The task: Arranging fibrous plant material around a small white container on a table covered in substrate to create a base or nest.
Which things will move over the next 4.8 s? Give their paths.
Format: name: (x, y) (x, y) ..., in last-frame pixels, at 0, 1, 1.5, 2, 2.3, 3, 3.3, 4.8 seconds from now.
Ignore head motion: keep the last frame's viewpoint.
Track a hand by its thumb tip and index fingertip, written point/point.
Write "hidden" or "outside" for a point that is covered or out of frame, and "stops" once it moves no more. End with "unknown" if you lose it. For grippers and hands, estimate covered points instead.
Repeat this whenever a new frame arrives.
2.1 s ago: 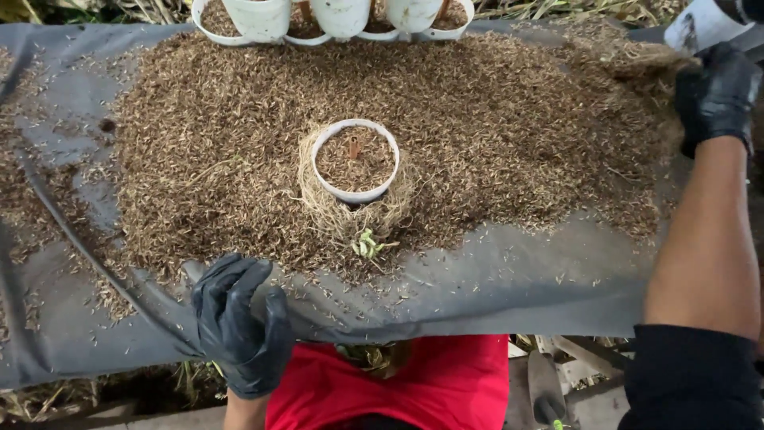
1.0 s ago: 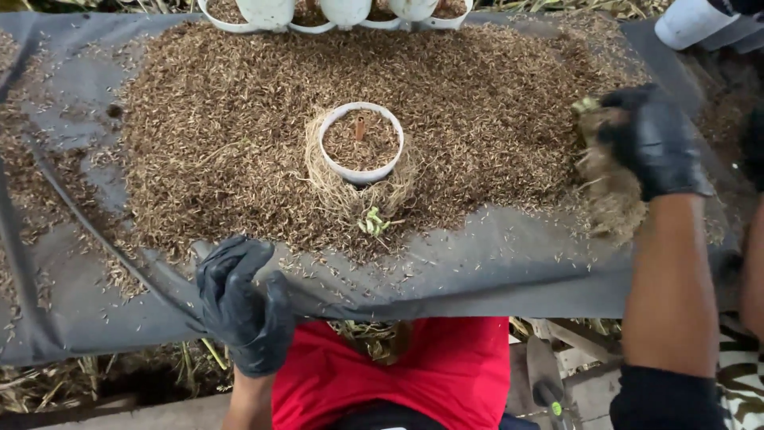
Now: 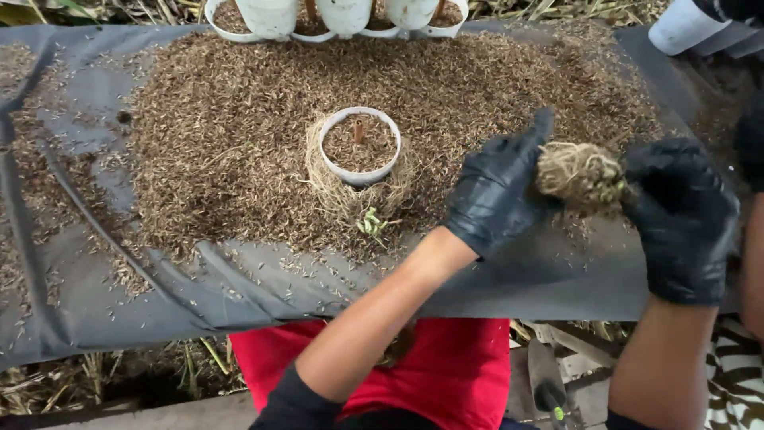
seedling with long fibrous roots: (581, 177) (597, 147) (577, 128) (565, 112) (559, 112) (555, 111) (560, 102) (589, 146)
left hand: (566, 202)/(547, 107) (573, 150)/(579, 126) (543, 142)/(555, 105) (539, 119)/(522, 78) (533, 118)/(534, 85) (527, 120)/(518, 74) (530, 110)/(529, 72) (503, 149)/(525, 131)
right hand: (618, 179)/(633, 167) (605, 155)/(610, 130) (571, 138)/(580, 109) (556, 145)/(562, 110) (555, 132)/(571, 95) (568, 134)/(577, 93) (557, 139)/(573, 94) (581, 158)/(588, 145)

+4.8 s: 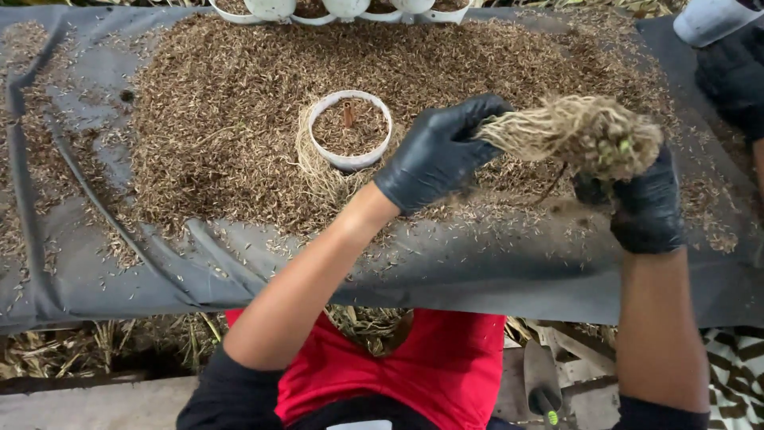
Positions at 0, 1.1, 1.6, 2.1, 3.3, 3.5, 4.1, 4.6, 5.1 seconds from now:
seedling with long fibrous roots: (585, 139) (562, 215) (574, 186) (541, 154) (514, 132) (528, 125) (530, 61) (340, 32) (357, 52)
left hand: (490, 137)/(515, 119) (507, 199)/(538, 185) (549, 174)/(546, 184) (507, 126)/(510, 142) (478, 94)/(494, 87) (514, 145)/(492, 88) (422, 77)/(432, 71) (265, 43)/(264, 19) (335, 74)/(325, 28)
right hand: (581, 153)/(589, 138) (599, 228)/(592, 187) (596, 227)/(619, 155) (563, 156)/(569, 146) (513, 137)/(514, 121) (539, 117)/(539, 107) (556, 81)/(570, 75) (418, 57)/(399, 21) (410, 70)/(405, 53)

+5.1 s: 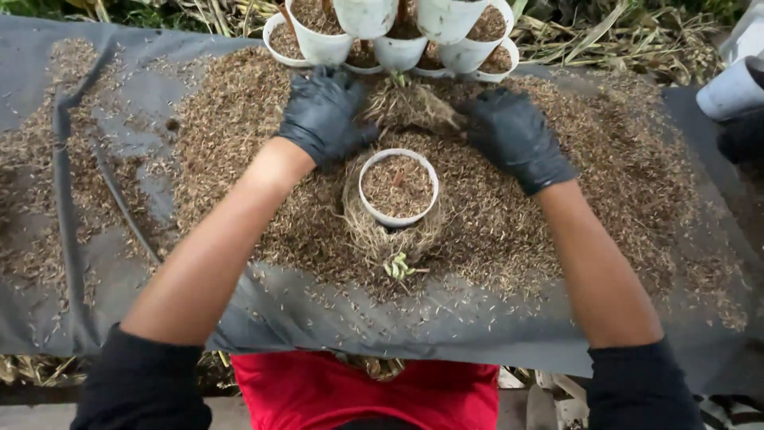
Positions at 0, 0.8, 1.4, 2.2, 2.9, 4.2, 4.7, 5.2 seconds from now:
seedling with long fibrous roots: (406, 105) (401, 99) (397, 127) stops
left hand: (382, 124)/(376, 78) (394, 116)/(391, 80) (378, 140)/(371, 122) (308, 144)/(314, 123) (320, 152)/(300, 149) (349, 139)/(342, 135) (334, 141)/(319, 138) (338, 156)/(326, 156)
right hand: (455, 128)/(452, 110) (414, 125)/(406, 69) (422, 145)/(427, 116) (489, 137)/(484, 129) (486, 151)/(484, 139) (452, 160)/(451, 139) (483, 142)/(474, 145) (474, 157)/(473, 151)

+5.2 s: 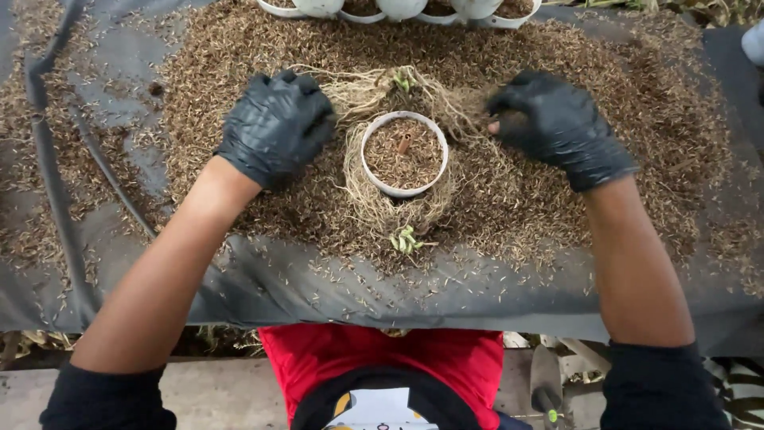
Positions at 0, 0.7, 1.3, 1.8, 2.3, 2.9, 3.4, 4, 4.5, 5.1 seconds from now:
left hand: (336, 121)/(323, 121) (334, 108)/(323, 101) (332, 109)/(313, 92) (308, 107)/(302, 87) (338, 110)/(343, 78) (369, 90)/(353, 99) (345, 90)/(344, 81) (295, 95)/(292, 95) (308, 128)/(306, 113) (315, 135)/(302, 124)
right hand: (486, 118)/(485, 110) (484, 122)/(473, 105) (487, 131)/(486, 87) (511, 132)/(495, 96) (470, 118)/(462, 91) (457, 108)/(449, 113) (471, 110)/(458, 104) (515, 106)/(509, 100) (515, 120)/(502, 122) (492, 136)/(485, 131)

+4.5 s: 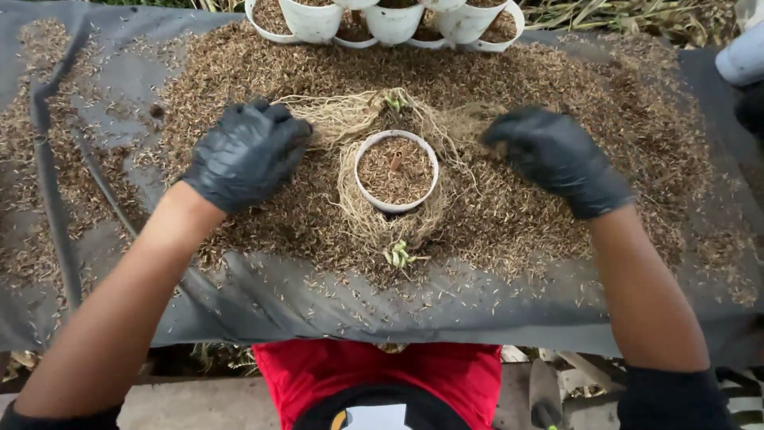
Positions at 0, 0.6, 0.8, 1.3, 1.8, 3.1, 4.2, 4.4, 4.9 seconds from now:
left hand: (303, 146)/(302, 132) (310, 153)/(298, 143) (305, 176)/(297, 166) (327, 186)/(324, 165) (331, 146)/(330, 117) (302, 141)/(302, 138) (310, 136)/(310, 118) (321, 140)/(312, 135) (303, 144)/(299, 137)
right hand: (502, 137)/(490, 140) (480, 153)/(474, 148) (484, 167)/(477, 156) (476, 164)/(477, 155) (449, 147)/(444, 115) (470, 136)/(465, 132) (470, 144)/(473, 121) (480, 142)/(478, 136) (470, 156)/(467, 126)

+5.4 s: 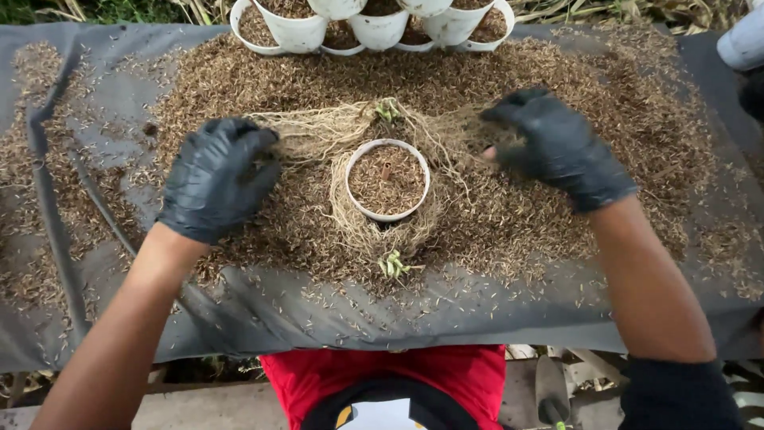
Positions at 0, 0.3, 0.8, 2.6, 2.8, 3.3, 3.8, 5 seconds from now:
left hand: (276, 161)/(273, 145) (258, 152)/(254, 147) (248, 149)/(244, 143) (279, 159)/(290, 146) (279, 152)/(287, 144) (286, 158)/(294, 147) (286, 160)/(292, 145) (283, 171)/(289, 154)
right hand: (484, 155)/(483, 125) (501, 148)/(496, 132) (526, 141)/(520, 137) unknown

